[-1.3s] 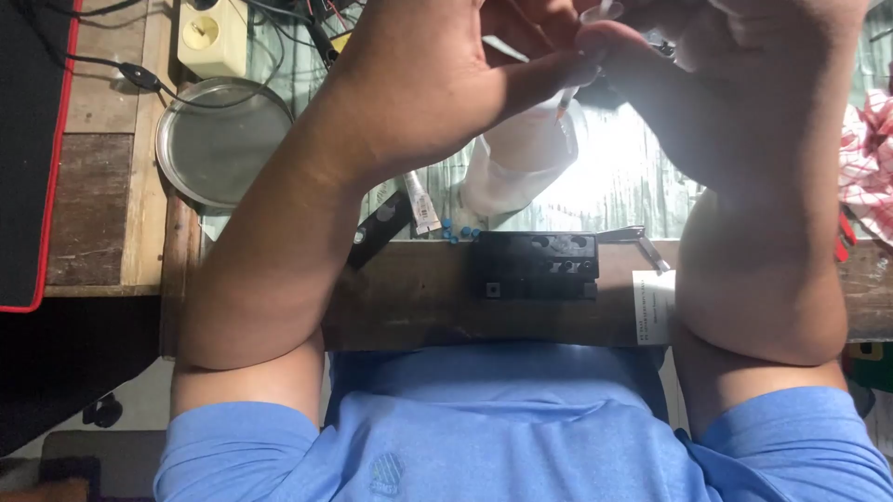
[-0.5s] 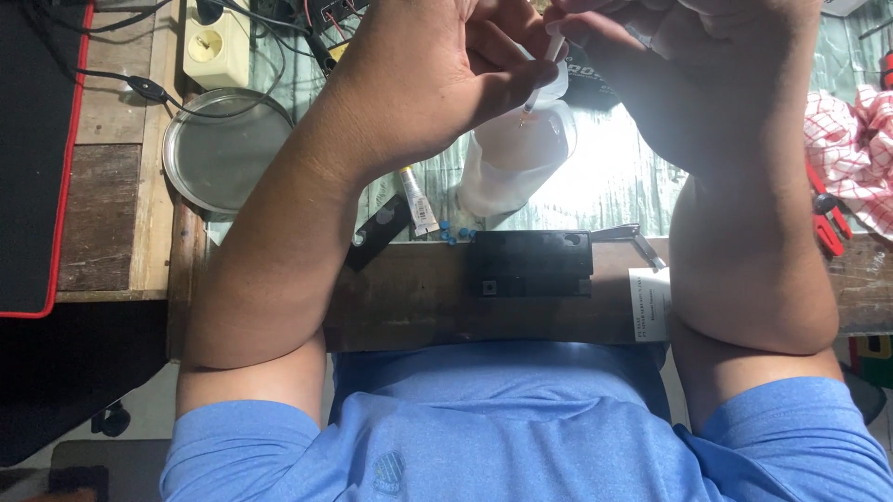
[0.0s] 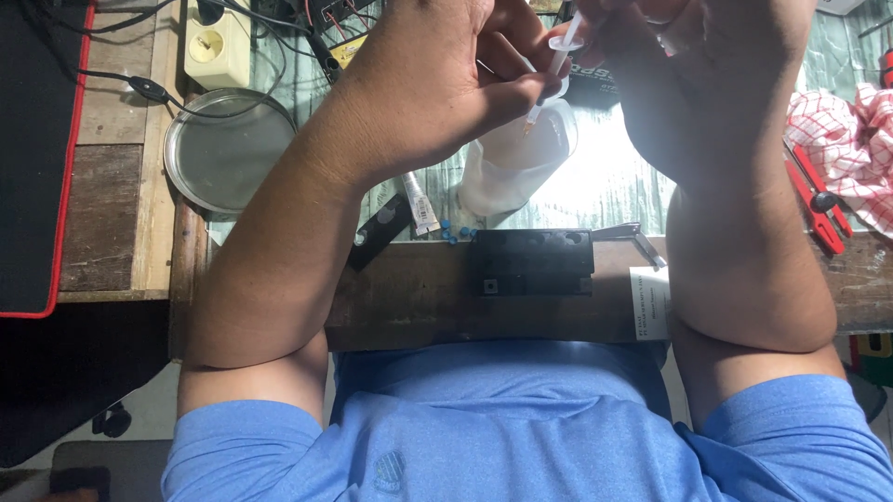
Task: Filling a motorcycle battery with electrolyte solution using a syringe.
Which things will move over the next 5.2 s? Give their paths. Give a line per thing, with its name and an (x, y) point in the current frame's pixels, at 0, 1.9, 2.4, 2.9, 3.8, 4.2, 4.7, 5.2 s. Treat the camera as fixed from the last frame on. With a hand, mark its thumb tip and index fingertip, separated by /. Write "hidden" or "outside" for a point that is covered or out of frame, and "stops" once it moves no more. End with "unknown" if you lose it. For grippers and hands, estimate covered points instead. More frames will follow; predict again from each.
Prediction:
thin clear plastic syringe: (558, 59) (556, 62) (563, 70) (583, 89) (670, 202) (701, 244) (686, 249) (680, 253)
left hand: (538, 93)/(541, 53) (556, 95)/(550, 48) (552, 114)/(549, 77) (537, 122)/(547, 69) (529, 132)/(553, 61) (467, 279)/(464, 244) (484, 256)/(421, 261) (486, 247)/(433, 271)

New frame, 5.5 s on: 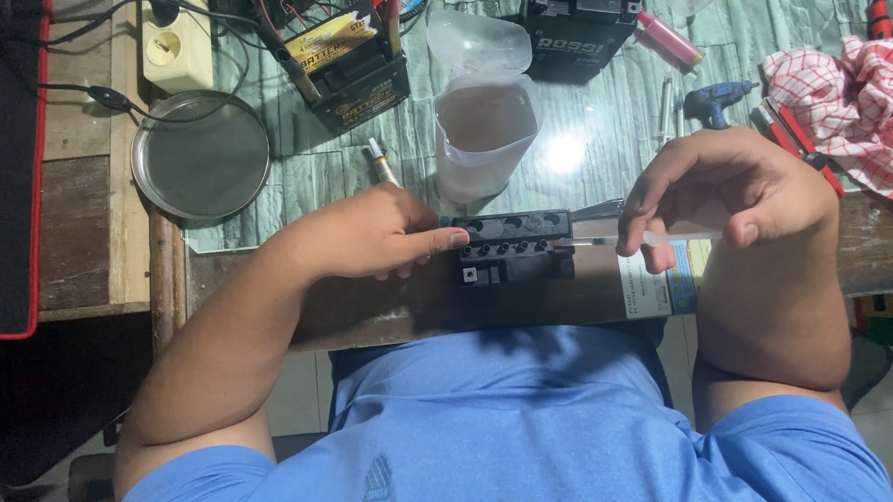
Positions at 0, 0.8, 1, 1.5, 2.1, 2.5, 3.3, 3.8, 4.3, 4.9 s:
thin clear plastic syringe: (642, 240) (623, 243) (616, 243) (614, 232) (686, 157) (565, 10) (513, 33) (513, 40) stops
left hand: (463, 238)/(415, 269) (463, 237)/(417, 270) (464, 237)/(417, 271) (462, 237)/(418, 269) (383, 170)/(351, 183) (558, 65)/outside (536, 50)/outside (519, 51)/outside (521, 62)/outside (523, 59)/(490, 16)
right hand: (730, 237)/(646, 209) (695, 256)/(635, 179) (678, 259)/(620, 174) (685, 256)/(642, 221) (759, 148)/(741, 119) (589, 15)/outside outside/(536, 6) outside outside outside

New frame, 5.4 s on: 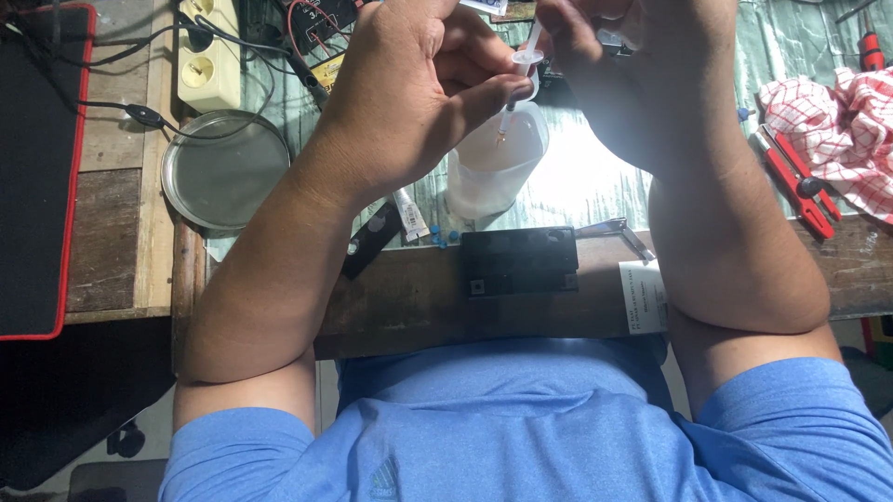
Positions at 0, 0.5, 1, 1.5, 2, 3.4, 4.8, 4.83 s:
thin clear plastic syringe: (523, 70) (523, 69) (525, 48) (598, 18) (726, 164) (629, 245) (647, 236) (653, 234)
left hand: (537, 81)/(504, 53) (537, 82)/(505, 57) (552, 83)/outside (555, 71)/outside (554, 281)/(499, 265) (523, 297)/(524, 243) (528, 317)/(515, 243) (528, 321)/(514, 244)
right hand: (553, 3)/(562, 2) (555, 5)/outside (506, 59)/outside outside (722, 148)/(865, 66) (631, 244)/(706, 238) (672, 225)/(716, 222) (680, 219)/(725, 219)

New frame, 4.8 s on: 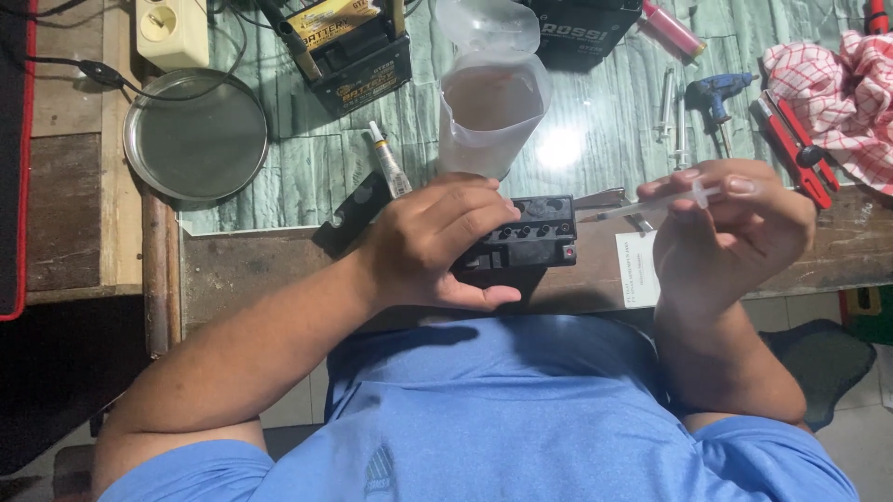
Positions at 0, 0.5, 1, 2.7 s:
thin clear plastic syringe: (654, 204) (688, 95) outside (522, 15)
left hand: (523, 296)/(509, 215) (501, 212)/(486, 210) (534, 25)/outside (516, 41)/outside
right hand: (683, 187)/(732, 187) (720, 76)/(806, 33) outside outside

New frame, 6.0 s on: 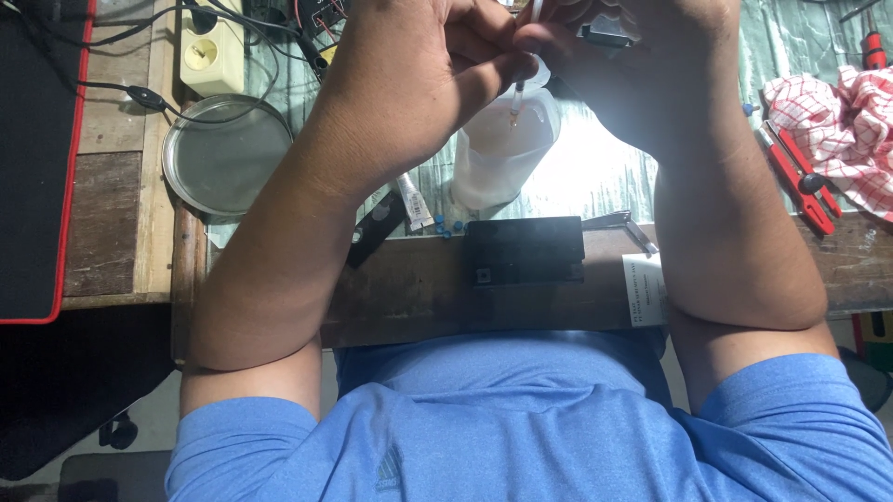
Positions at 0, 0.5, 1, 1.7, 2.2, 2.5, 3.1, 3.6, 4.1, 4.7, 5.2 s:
thin clear plastic syringe: (527, 53) (528, 52) (638, 10) (674, 205) (660, 226) (654, 229) (638, 231) (640, 228) (629, 231) (638, 224) (698, 212)
left hand: (530, 65)/(531, 41) (532, 69)/(524, 34) (492, 159)/(461, 107) (508, 281)/(472, 238) (483, 280)/(451, 246) (420, 264)/(416, 232) (386, 198)/(381, 217) (437, 201)/(410, 217) (428, 225)/(434, 215) (426, 225)/(446, 214) (432, 214)/(434, 205)

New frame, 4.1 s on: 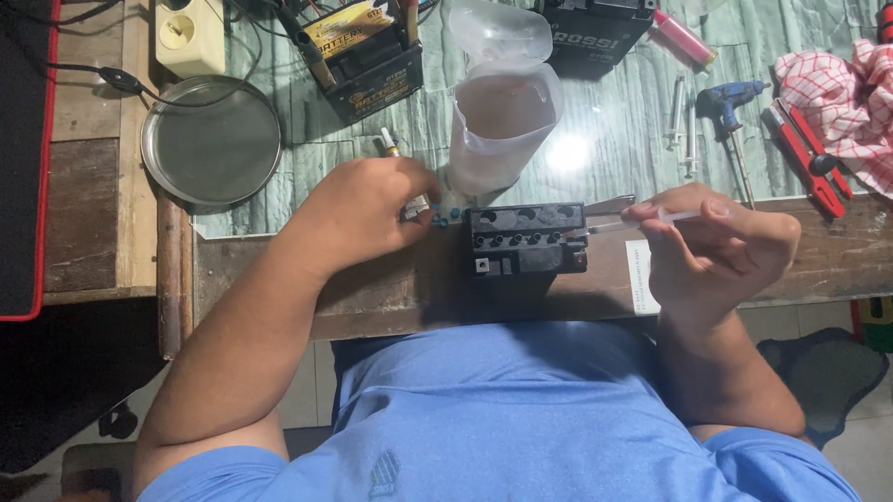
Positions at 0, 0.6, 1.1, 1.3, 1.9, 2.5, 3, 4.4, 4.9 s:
thin clear plastic syringe: (635, 223) (644, 214) (706, 201) (731, 190) (724, 171) (722, 173) (722, 172) (717, 171) (773, 152)
small blue rubber cell cap: hidden hidden hidden (426, 206) hidden hidden hidden hidden (599, 226)
left hand: (424, 216)/(430, 206) (421, 216)/(442, 204) (427, 205)/(429, 195) (413, 219)/(411, 198) (517, 273)/(519, 272) (541, 214)/(541, 234) (558, 217)/(545, 238) (553, 265)/(550, 250) (536, 186)/(516, 189)
right hand: (649, 222)/(715, 217) (668, 210)/(713, 213) (760, 192)/(809, 193) (799, 181)/(837, 179) (793, 160)/(825, 156) (780, 160)/(813, 154) (778, 161)/(812, 155) (770, 156)/(805, 151) (859, 131)/(843, 116)

